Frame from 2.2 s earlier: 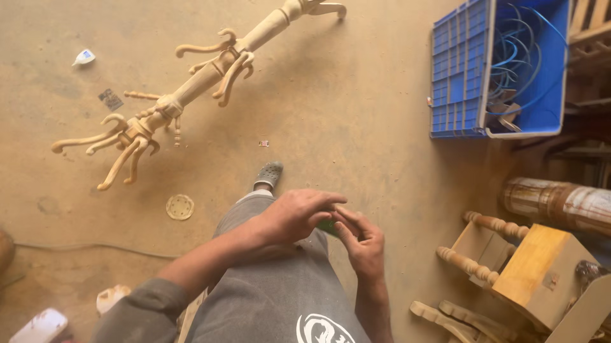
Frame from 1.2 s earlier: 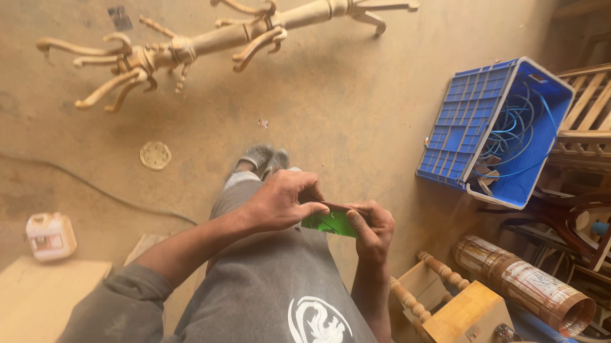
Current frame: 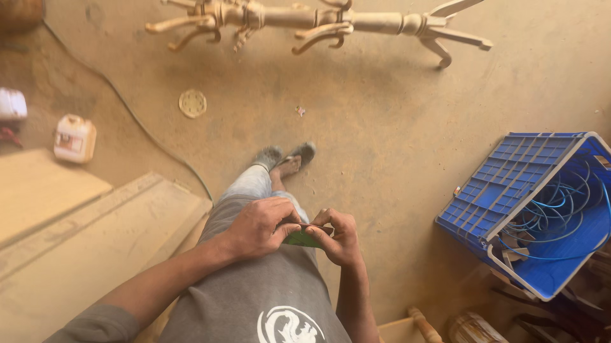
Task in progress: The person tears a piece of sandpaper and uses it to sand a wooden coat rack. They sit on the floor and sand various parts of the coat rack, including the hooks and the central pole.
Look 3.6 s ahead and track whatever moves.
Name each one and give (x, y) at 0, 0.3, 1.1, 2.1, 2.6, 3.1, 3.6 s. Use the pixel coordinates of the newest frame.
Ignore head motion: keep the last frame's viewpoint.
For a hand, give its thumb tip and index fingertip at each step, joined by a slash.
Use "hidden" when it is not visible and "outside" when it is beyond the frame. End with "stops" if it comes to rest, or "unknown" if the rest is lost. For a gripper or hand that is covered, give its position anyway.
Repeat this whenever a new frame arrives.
folded maroon sandpaper with green backing: (304, 236) (278, 261) (256, 273) (265, 65) (222, 1) (223, 24) (253, 74)
left hand: (297, 229)/(293, 222) (272, 257)/(267, 250) (246, 270)/(241, 265) (255, 49)/(249, 45) outside (224, 22)/(217, 20) (250, 66)/(248, 66)
right hand: (308, 227)/(317, 229) (284, 251)/(292, 250) (264, 259)/(268, 254) (270, 58)/(262, 55) (244, 1)/outside (237, 27)/(227, 19) (263, 80)/(262, 78)

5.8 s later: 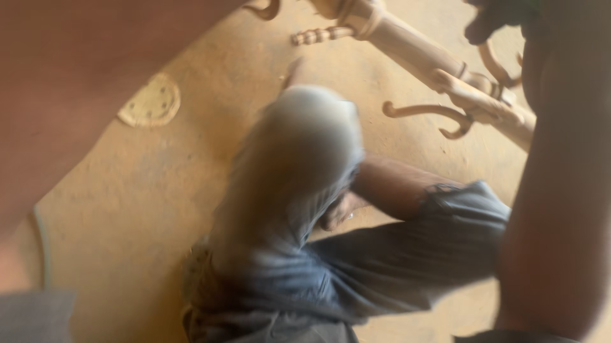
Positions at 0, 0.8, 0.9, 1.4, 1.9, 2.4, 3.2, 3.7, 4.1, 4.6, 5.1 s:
folded maroon sandpaper with green backing: hidden (373, 104) (368, 104) (353, 101) (349, 124) (346, 125) (356, 127) (356, 136) (357, 136) (356, 146) (354, 129)
right hand: outside (385, 107)/(383, 97) (378, 110)/(377, 102) (360, 113)/(371, 88) (348, 139)/(348, 125) (349, 137)/(346, 137) (386, 128)/(357, 132) (387, 134)/(359, 144) (388, 133)/(358, 140) (381, 136)/(363, 146) (372, 134)/(354, 124)

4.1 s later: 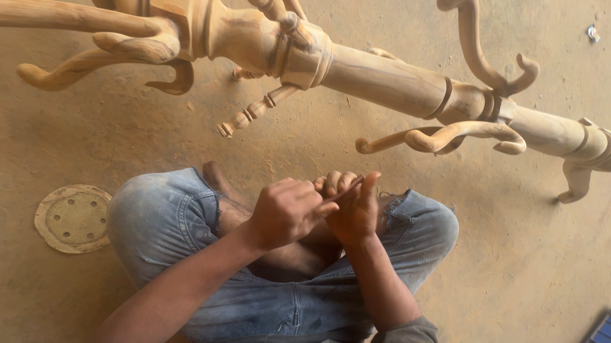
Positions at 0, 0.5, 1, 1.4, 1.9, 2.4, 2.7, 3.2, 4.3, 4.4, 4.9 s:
folded maroon sandpaper with green backing: (343, 191) (344, 207) (337, 185) (343, 187) (342, 164) (353, 92) (304, 69) (319, 78) (320, 75) (344, 82) (337, 63)
left hand: (336, 211)/(310, 214) (338, 226)/(314, 225) (334, 202)/(310, 199) (333, 212)/(313, 211) (331, 188)/(309, 196) (280, 133)/(247, 93) (281, 135)/(254, 121) (280, 144)/(253, 132) (261, 133)/(258, 130) (262, 131)/(257, 130) (282, 149)/(247, 132)
right hand: (379, 177)/(345, 196) (371, 182)/(352, 199) (360, 188)/(336, 172) (361, 181)/(343, 183) (342, 178)/(333, 171) (347, 110)/(345, 106) (323, 64)/(316, 44) (338, 79)/(330, 74) (340, 88)/(331, 84) (363, 95)/(356, 93) (339, 70)/(332, 72)

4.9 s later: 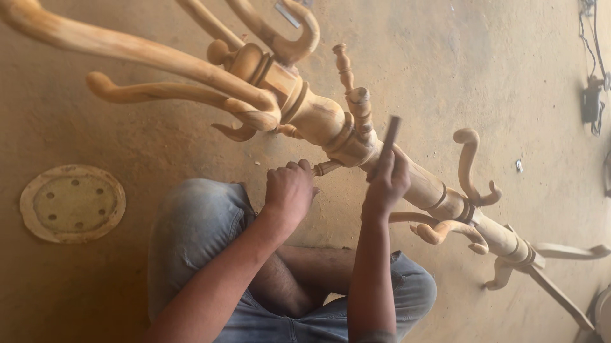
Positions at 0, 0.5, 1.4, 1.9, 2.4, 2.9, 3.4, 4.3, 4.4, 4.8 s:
folded maroon sandpaper with green backing: (390, 139) (369, 125) (364, 125) (372, 141) (391, 170) (372, 129) (370, 126) (360, 127) (362, 127) (355, 124)
left hand: (323, 189)/(300, 167) (320, 193)/(297, 174) (314, 186)/(294, 170) (317, 180)/(299, 164) (319, 183)/(296, 168) (321, 182)/(298, 167) (318, 188)/(294, 173) (292, 176)/(290, 173) (294, 178)/(290, 174) (300, 185)/(291, 174)
right hand: (391, 145)/(381, 144) (376, 137)/(374, 132) (370, 135)/(366, 134) (381, 138)/(377, 137) (386, 174)/(377, 172) (377, 139)/(376, 124) (377, 124)/(371, 114) (363, 147)/(363, 132) (367, 146)/(365, 136) (359, 144)/(354, 129)

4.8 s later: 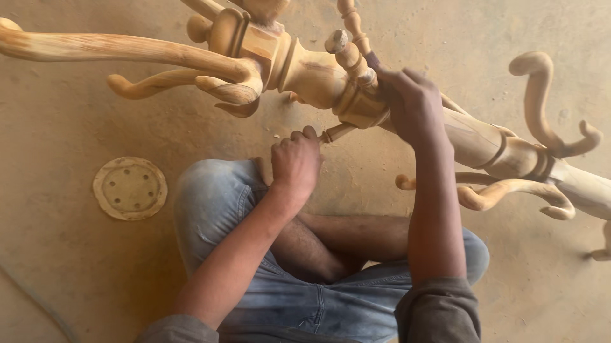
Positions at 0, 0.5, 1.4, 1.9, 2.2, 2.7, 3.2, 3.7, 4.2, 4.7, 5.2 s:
folded maroon sandpaper with green backing: (374, 65) (390, 79) (394, 98) (388, 113) (400, 105) (399, 99) (399, 101) (347, 154) (392, 115) (372, 102) (374, 103)
left hand: (320, 145)/(308, 133) (332, 153)/(310, 136) (334, 158)/(309, 140) (336, 157)/(308, 142) (341, 157)/(311, 137) (344, 161)/(312, 139) (340, 172)/(314, 153) (335, 161)/(317, 130) (345, 145)/(327, 117) (373, 98)/(369, 69) (360, 98)/(356, 94)
right hand: (382, 88)/(374, 71) (394, 90)/(384, 71) (398, 104)/(389, 84) (386, 118)/(379, 124) (393, 116)/(428, 98) (394, 94)/(401, 77) (397, 84)/(390, 99) (350, 151)/(355, 139) (395, 124)/(409, 110) (383, 107)/(383, 105) (384, 106)/(385, 106)

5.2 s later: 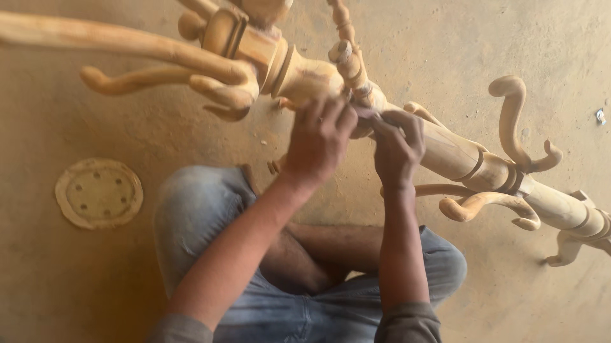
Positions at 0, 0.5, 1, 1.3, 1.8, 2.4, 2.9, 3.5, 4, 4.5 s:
folded maroon sandpaper with green backing: (365, 114) (366, 114) (364, 112) (375, 111) (361, 110) (369, 111) (366, 85) (376, 106) (388, 114) (366, 97)
left hand: (352, 109)/(349, 105) (357, 106)/(354, 103) (361, 107)/(355, 95) (360, 116)/(368, 91) (359, 110)/(359, 87) (350, 101)/(340, 78) (318, 158)/(319, 136) (335, 135)/(328, 136) (335, 134)/(327, 135) (331, 133)/(325, 131)
right hand: (372, 117)/(374, 118) (380, 114)/(380, 118) (373, 115)/(375, 116) (392, 116)/(394, 119) (370, 110)/(374, 109) (374, 111)/(370, 101) (376, 108)/(368, 92) (380, 107)/(377, 99) (397, 126)/(401, 125) (376, 108)/(377, 109)

